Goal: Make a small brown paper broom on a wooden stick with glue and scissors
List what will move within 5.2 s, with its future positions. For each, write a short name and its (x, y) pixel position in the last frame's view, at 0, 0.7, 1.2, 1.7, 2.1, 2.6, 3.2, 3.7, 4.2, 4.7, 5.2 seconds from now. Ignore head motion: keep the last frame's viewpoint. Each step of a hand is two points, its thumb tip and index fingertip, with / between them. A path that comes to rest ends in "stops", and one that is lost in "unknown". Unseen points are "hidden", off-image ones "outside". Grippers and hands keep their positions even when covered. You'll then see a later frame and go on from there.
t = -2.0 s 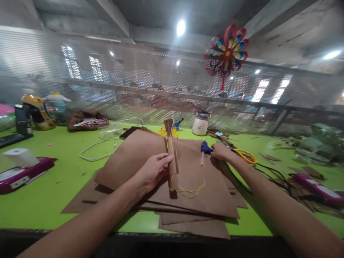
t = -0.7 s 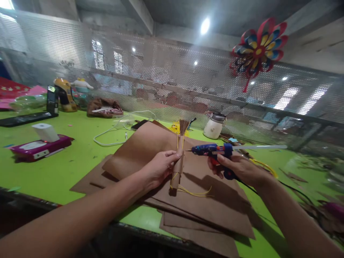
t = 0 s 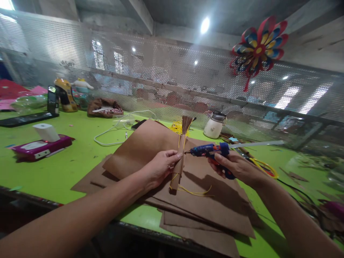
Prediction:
brown paper broom with yellow string: (180, 155) (181, 153) (180, 153) (180, 156) (180, 156) (180, 157) (180, 157) (181, 153) (180, 148) stops
blue hot glue gun: (212, 151) (213, 150) (216, 148) (216, 149) (215, 149) (215, 149) (214, 154) (216, 149) stops
left hand: (187, 156)/(185, 158) (187, 156)/(185, 157) (186, 156)/(187, 155) (185, 156)/(188, 155) (185, 156)/(187, 155) (184, 156)/(188, 155) (185, 156)/(189, 153) (185, 157)/(188, 155) (182, 154)/(186, 150) stops

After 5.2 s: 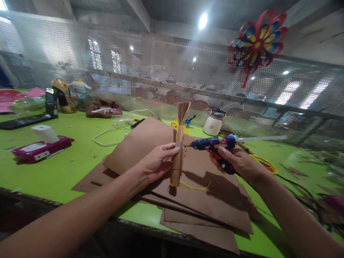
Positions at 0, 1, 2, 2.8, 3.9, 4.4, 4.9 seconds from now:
blue hot glue gun: (216, 145) (219, 144) (213, 152) (212, 153) (212, 159) stops
right hand: (218, 149)/(215, 161) (218, 147)/(214, 158) (216, 158)/(213, 169) (213, 158)/(215, 173) (216, 169)/(221, 180) (215, 166)/(219, 178) (212, 167)/(217, 177)

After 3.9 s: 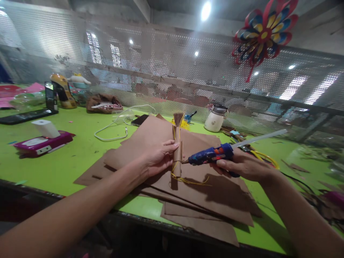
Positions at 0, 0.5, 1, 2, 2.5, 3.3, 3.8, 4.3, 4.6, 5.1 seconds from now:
brown paper broom with yellow string: (177, 146) (177, 146) (177, 146) (177, 147) (173, 141) (172, 130) (171, 129) (170, 129) (171, 130) (172, 132)
blue hot glue gun: (213, 154) (214, 153) (212, 153) (211, 154) (220, 140) (219, 157) stops
left hand: (180, 148)/(179, 145) (180, 148)/(180, 145) (180, 148)/(179, 145) (178, 148)/(179, 145) (177, 144)/(174, 141) (183, 143)/(180, 137) (179, 139)/(181, 139) (179, 140)/(182, 139) (180, 140)/(183, 141) (181, 142)/(183, 141)
right hand: (217, 164)/(221, 175) (216, 161)/(219, 173) (213, 163)/(218, 172) (212, 163)/(218, 172) (215, 146)/(215, 146) (176, 161)/(173, 155) (182, 158)/(178, 158) (184, 157)/(182, 161) (182, 158)/(178, 161) (181, 159)/(177, 163)

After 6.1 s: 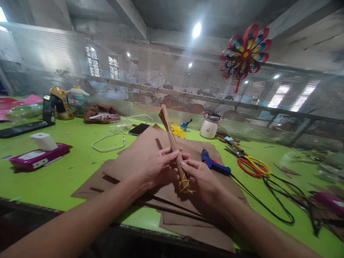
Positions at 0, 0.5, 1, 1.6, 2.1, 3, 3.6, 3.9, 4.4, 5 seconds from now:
brown paper broom with yellow string: (174, 144) (166, 140) (166, 139) (157, 138) (156, 137) (162, 137) (162, 142) (158, 140) (161, 137) (168, 135)
left hand: (180, 154)/(182, 151) (174, 149)/(176, 147) (174, 148)/(177, 145) (165, 142)/(165, 142) (166, 143)/(166, 143) (170, 141)/(169, 142) (168, 144)/(168, 144) (164, 142)/(165, 143) (168, 142)/(169, 142) (175, 147)/(175, 145)
right hand: (181, 163)/(177, 170) (176, 170)/(174, 179) (180, 168)/(174, 177) (180, 176)/(173, 185) (203, 148)/(198, 156) (175, 174)/(175, 177) (175, 181)/(177, 185) (173, 182)/(175, 191) (176, 197)/(182, 207) (168, 174)/(168, 173)

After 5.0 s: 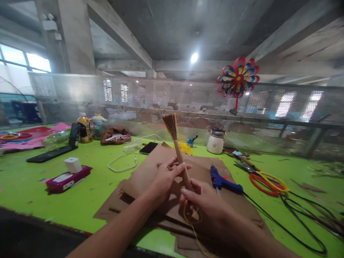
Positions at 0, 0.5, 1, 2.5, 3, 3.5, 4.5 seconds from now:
brown paper broom with yellow string: (179, 154) (179, 156) (172, 163) hidden (119, 174) stops
stack of large brown paper sheets: (175, 195) (175, 195) (175, 195) (175, 195) (175, 195) (189, 181) (188, 180)
left hand: (186, 165)/(186, 163) (187, 166)/(189, 167) (173, 162)/(177, 161) (157, 163)/(156, 158) (192, 236)/(197, 209) unknown
right hand: (182, 191)/(181, 191) (187, 186)/(185, 193) (187, 227)/(183, 235) (204, 198)/(200, 200) outside/(227, 240) (245, 222)/(236, 220) outside

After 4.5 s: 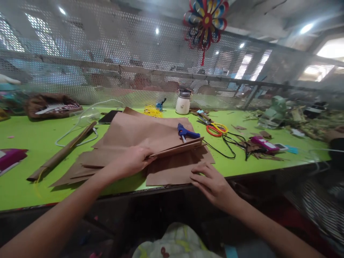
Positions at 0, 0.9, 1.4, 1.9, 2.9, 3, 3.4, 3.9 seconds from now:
stack of large brown paper sheets: (145, 138) (147, 134) (141, 145) stops
small brown paper piece: hidden (204, 152) (219, 146) (159, 124) (159, 127) (159, 127) (159, 127) (165, 134)
left hand: (156, 158)/(156, 160) (157, 157)/(159, 160) (155, 175)/(161, 159) (158, 120)/(164, 127) (157, 124)/(160, 122) unknown
right hand: (198, 184)/(190, 178) (210, 161)/(205, 161) (237, 148)/(232, 152) (167, 123)/(173, 127) (169, 126)/(172, 133) (169, 126)/(173, 133) (168, 127)/(173, 133) (173, 125)/(176, 129)

